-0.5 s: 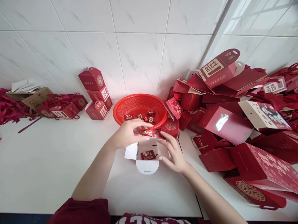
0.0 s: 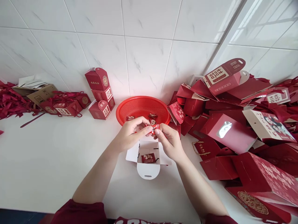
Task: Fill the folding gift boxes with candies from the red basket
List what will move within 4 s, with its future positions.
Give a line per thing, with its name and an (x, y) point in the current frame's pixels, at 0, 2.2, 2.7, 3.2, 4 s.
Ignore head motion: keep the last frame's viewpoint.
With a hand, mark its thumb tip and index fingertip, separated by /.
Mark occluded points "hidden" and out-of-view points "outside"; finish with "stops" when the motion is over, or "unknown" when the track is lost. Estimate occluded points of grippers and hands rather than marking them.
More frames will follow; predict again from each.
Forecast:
red wrapped candy: (155, 128) (151, 154) stops
left hand: (153, 128)/(152, 128) (135, 123)/(137, 126) (138, 122)/(139, 125) (131, 125)/(134, 123) (121, 126)/(123, 121)

